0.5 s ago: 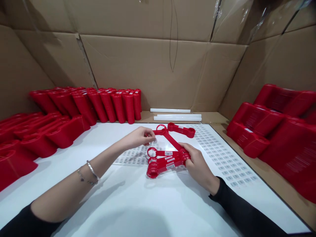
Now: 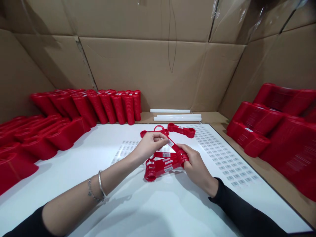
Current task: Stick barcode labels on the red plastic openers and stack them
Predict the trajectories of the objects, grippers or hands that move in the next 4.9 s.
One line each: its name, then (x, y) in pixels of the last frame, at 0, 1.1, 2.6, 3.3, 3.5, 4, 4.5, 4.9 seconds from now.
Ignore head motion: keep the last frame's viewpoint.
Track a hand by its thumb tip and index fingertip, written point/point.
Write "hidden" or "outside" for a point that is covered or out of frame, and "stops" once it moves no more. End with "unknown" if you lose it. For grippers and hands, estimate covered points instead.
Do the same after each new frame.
bunch of red plastic openers: (167, 162) (167, 164) (166, 171) (169, 161) (169, 162) (165, 160) (162, 165) (164, 160)
left hand: (171, 140)/(169, 145) (171, 141)/(169, 144) (161, 186)/(160, 174) (156, 168)/(161, 158) (157, 171)/(162, 160) (157, 166)/(163, 158) (162, 170)/(167, 164) (166, 165)/(166, 159)
right hand: (186, 162)/(172, 146) (186, 164)/(172, 147) (181, 162)/(176, 164) (187, 157)/(179, 155) (187, 158)/(179, 155) (174, 162)/(169, 157) (170, 162)/(169, 167) (174, 160)/(169, 158)

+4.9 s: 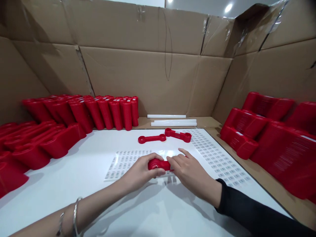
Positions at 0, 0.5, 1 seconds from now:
bunch of red plastic openers: (163, 165) (183, 130) (178, 132)
left hand: (166, 170)/(165, 164) (160, 128)/(158, 127) (168, 134)/(168, 118)
right hand: (173, 165)/(168, 163) (182, 133)/(184, 134) (178, 134)/(179, 133)

